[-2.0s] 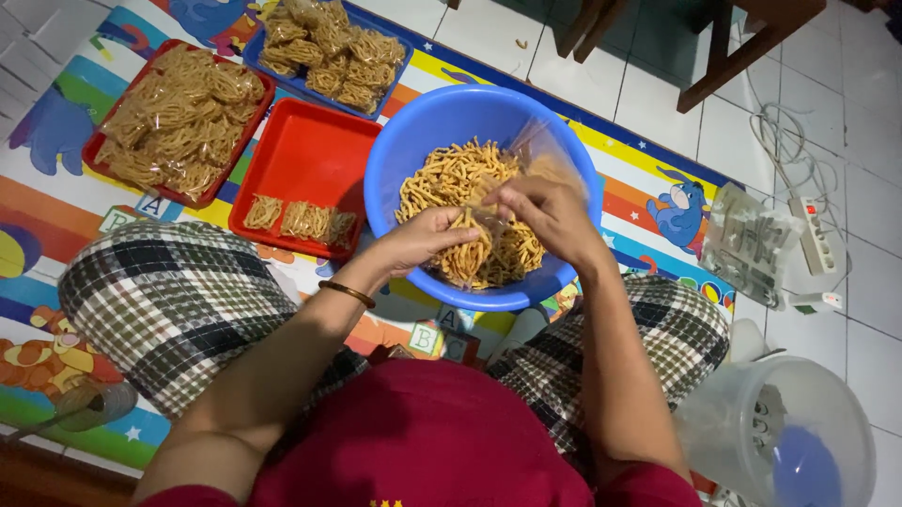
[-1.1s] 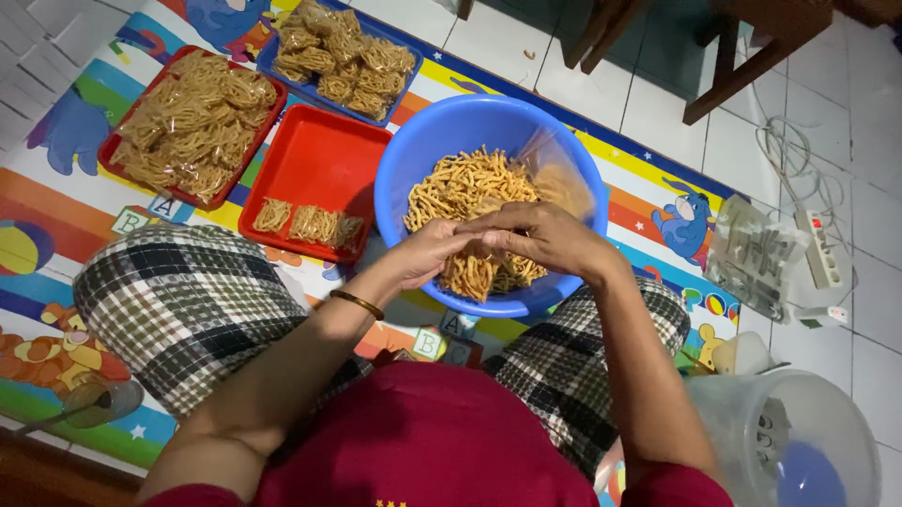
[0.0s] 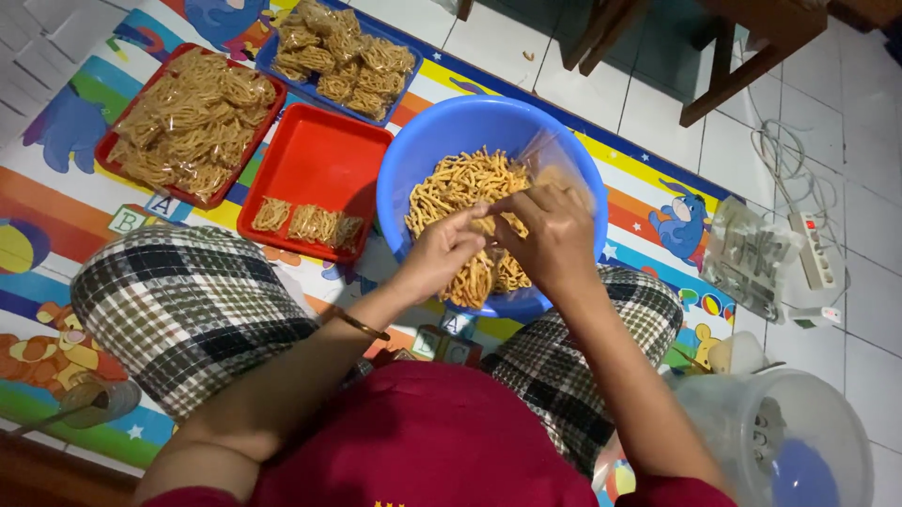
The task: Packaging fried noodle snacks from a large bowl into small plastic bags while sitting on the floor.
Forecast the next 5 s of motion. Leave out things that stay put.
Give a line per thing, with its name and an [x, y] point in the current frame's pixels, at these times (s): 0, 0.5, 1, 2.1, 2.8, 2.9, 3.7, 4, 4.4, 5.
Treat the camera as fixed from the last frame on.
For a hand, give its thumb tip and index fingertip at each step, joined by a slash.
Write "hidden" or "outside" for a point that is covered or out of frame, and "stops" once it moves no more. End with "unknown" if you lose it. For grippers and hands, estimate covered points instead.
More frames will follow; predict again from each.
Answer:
small clear bag of noodle snacks: [472, 273] [498, 326] [494, 309] [492, 289] [492, 273] [488, 266] [487, 265] [491, 251] [500, 241] [505, 221]
left hand: [479, 247]/[486, 208] [509, 301]/[530, 264] [500, 285]/[516, 249] [497, 262]/[508, 247] [495, 240]/[494, 237] [490, 227]/[495, 232] [471, 218]/[488, 226] [485, 237]/[484, 218] [490, 253]/[502, 207] [491, 232]/[486, 189]
right hand: [495, 214]/[502, 213] [552, 254]/[552, 259] [521, 258]/[528, 255] [678, 289]/[687, 289] [509, 247]/[510, 240] [511, 242]/[513, 233] [517, 243]/[506, 245] [524, 260]/[514, 227] [499, 261]/[510, 224] [523, 239]/[537, 216]

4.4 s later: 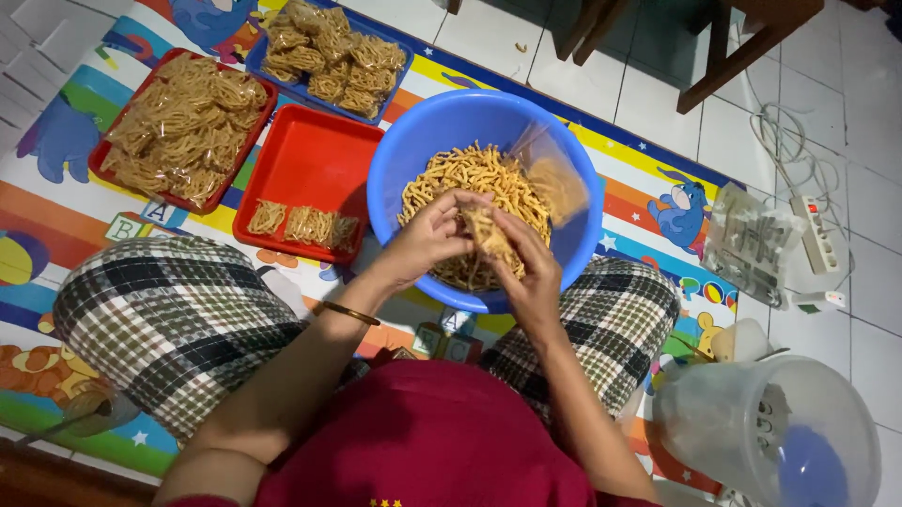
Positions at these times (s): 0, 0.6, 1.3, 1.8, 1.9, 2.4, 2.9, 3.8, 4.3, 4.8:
small clear bag of noodle snacks: [486, 234] [491, 215] [314, 226] [316, 225] [315, 221] [281, 223] stops
small clear bag of noodle snacks: hidden hidden hidden hidden hidden hidden [524, 166] [479, 204] [467, 198] [485, 211]
left hand: [477, 246]/[487, 200] [478, 226]/[472, 183] [329, 232]/[319, 228] [340, 244]/[337, 243] [335, 237]/[326, 234] [345, 94]/[328, 67] [457, 193]/[482, 165] [466, 184]/[458, 176] [458, 174]/[455, 178] [484, 203]/[479, 188]
right hand: [487, 254]/[495, 217] [510, 232]/[524, 208] [667, 268]/[672, 253] [642, 270]/[644, 256] [637, 270]/[639, 258] [558, 171]/[577, 157] [540, 162]/[547, 158] [497, 197]/[516, 171] [562, 171]/[570, 147] [502, 185]/[511, 166]

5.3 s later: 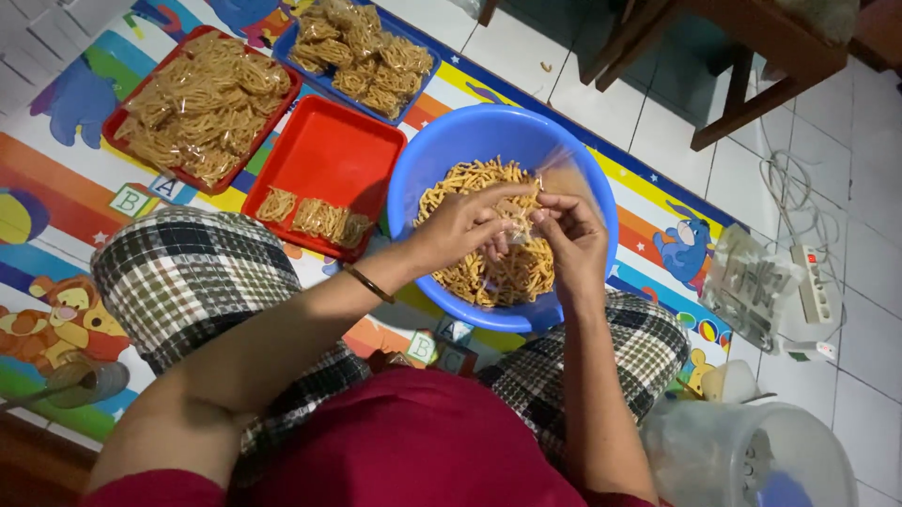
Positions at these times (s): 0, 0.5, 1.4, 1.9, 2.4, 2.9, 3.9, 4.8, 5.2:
small clear bag of noodle snacks: [520, 225] [502, 251] [497, 207] [497, 233] [493, 226] [496, 219] [508, 232] stops
handful of fried noodle sticks: hidden hidden hidden hidden hidden [512, 282] [557, 183] [559, 202] [543, 196]
left hand: [501, 223]/[529, 187] [493, 233]/[515, 224] [475, 200]/[476, 204] [476, 223]/[487, 232] [478, 219]/[497, 219] [472, 212]/[491, 205] [497, 235]/[509, 217] [488, 222]/[510, 197] [506, 227]/[508, 200]
right hand: [532, 211]/[542, 196] [530, 209]/[541, 194] [505, 292]/[513, 260] [501, 296]/[508, 276] [503, 303]/[506, 281] [503, 305]/[497, 285] [549, 187]/[547, 174] [536, 227]/[557, 208] [529, 205]/[551, 196]

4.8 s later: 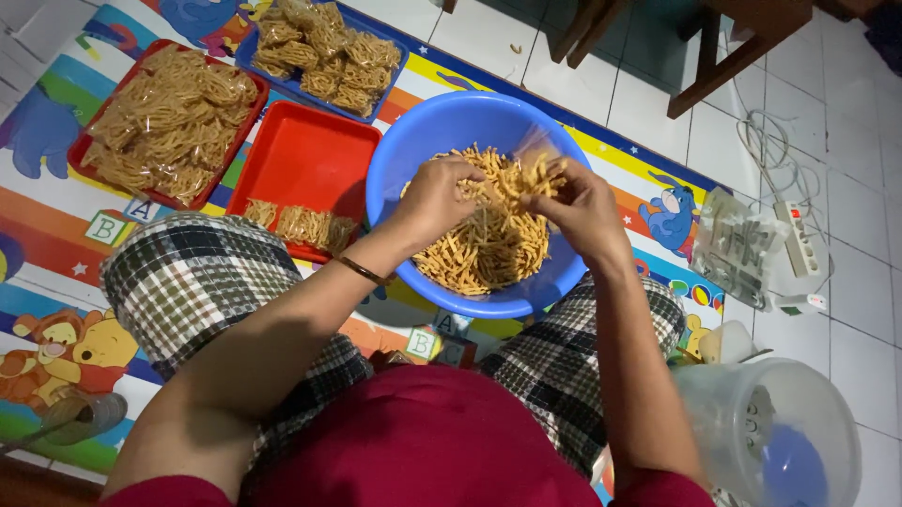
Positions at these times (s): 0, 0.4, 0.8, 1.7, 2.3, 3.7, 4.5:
handful of fried noodle sticks: [533, 179] [516, 174] [510, 183] [496, 178] [495, 181] [488, 180] [485, 183]
left hand: [467, 206]/[486, 180] [485, 210]/[484, 183] [464, 202]/[486, 179] [475, 201]/[487, 168] [480, 205]/[488, 176] [482, 198]/[492, 162] [482, 199]/[494, 166]
right hand: [513, 206]/[531, 185] [503, 184]/[523, 173] [509, 201]/[522, 183] [507, 203]/[511, 188] [506, 194]/[506, 171] [506, 194]/[503, 165] [505, 191]/[498, 176]

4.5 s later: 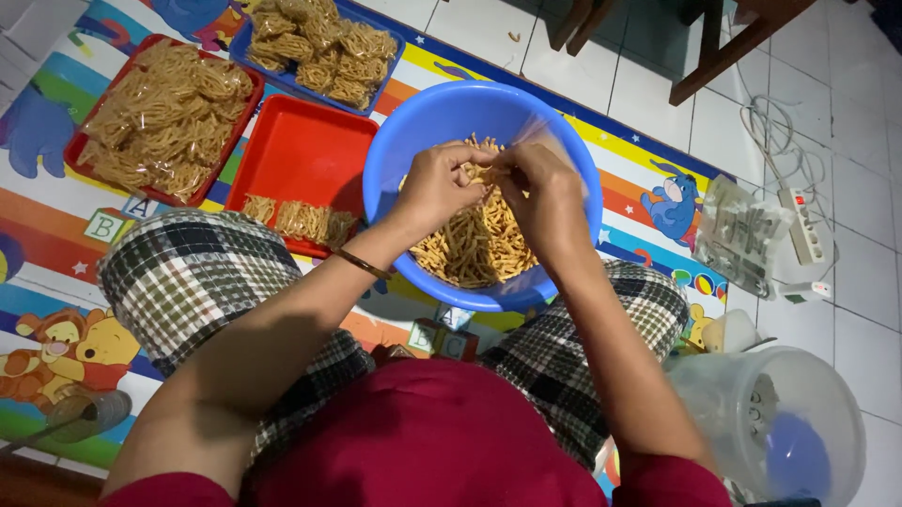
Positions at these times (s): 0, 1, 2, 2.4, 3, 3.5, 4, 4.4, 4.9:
small clear bag of noodle snacks: [482, 190] [495, 176] [470, 171] [456, 163] [455, 167] [474, 182] [473, 186] [472, 190] [471, 194]
left hand: [479, 191]/[491, 157] [477, 156]/[466, 139] [428, 150]/[445, 151] [420, 148]/[441, 142] [441, 181]/[443, 154] [465, 204]/[468, 175] [469, 207]/[477, 175] [469, 214]/[477, 184] [465, 213]/[475, 188]
right hand: [502, 182]/[494, 167] [536, 174]/[535, 166] [514, 259]/[523, 227] [496, 260]/[512, 227] [521, 242]/[517, 221] [549, 170]/[551, 149] [527, 173]/[517, 148] [539, 167]/[524, 158] [560, 142]/[556, 120]

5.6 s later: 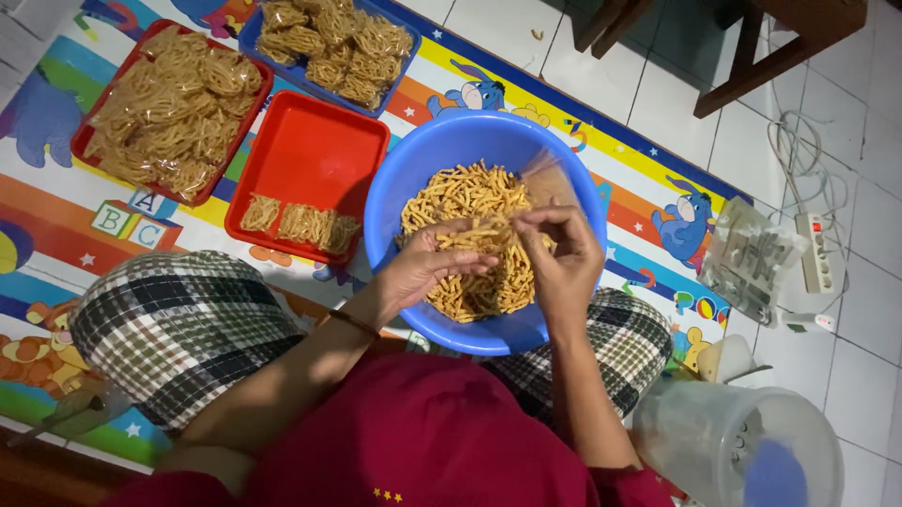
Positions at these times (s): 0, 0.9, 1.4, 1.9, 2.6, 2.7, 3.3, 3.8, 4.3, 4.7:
small clear bag of noodle snacks: [479, 238] [477, 243] [479, 234] [457, 196] [476, 218] [476, 219] [480, 239] stops
left hand: [471, 257]/[480, 228] [479, 263]/[483, 230] [473, 255]/[480, 223] [437, 212]/[441, 190] [464, 247]/[464, 204] [465, 248]/[466, 203] [473, 266]/[481, 223] [475, 264]/[487, 221] [479, 264]/[491, 223] [475, 255]/[486, 221]
right hand: [518, 221]/[528, 218] [501, 242]/[502, 228] [531, 226]/[534, 217] [518, 260]/[514, 251] [584, 235]/[588, 225] [608, 232]/[611, 221] [549, 226]/[550, 216] [545, 235]/[556, 227] [538, 247]/[539, 233] [552, 239]/[556, 234]

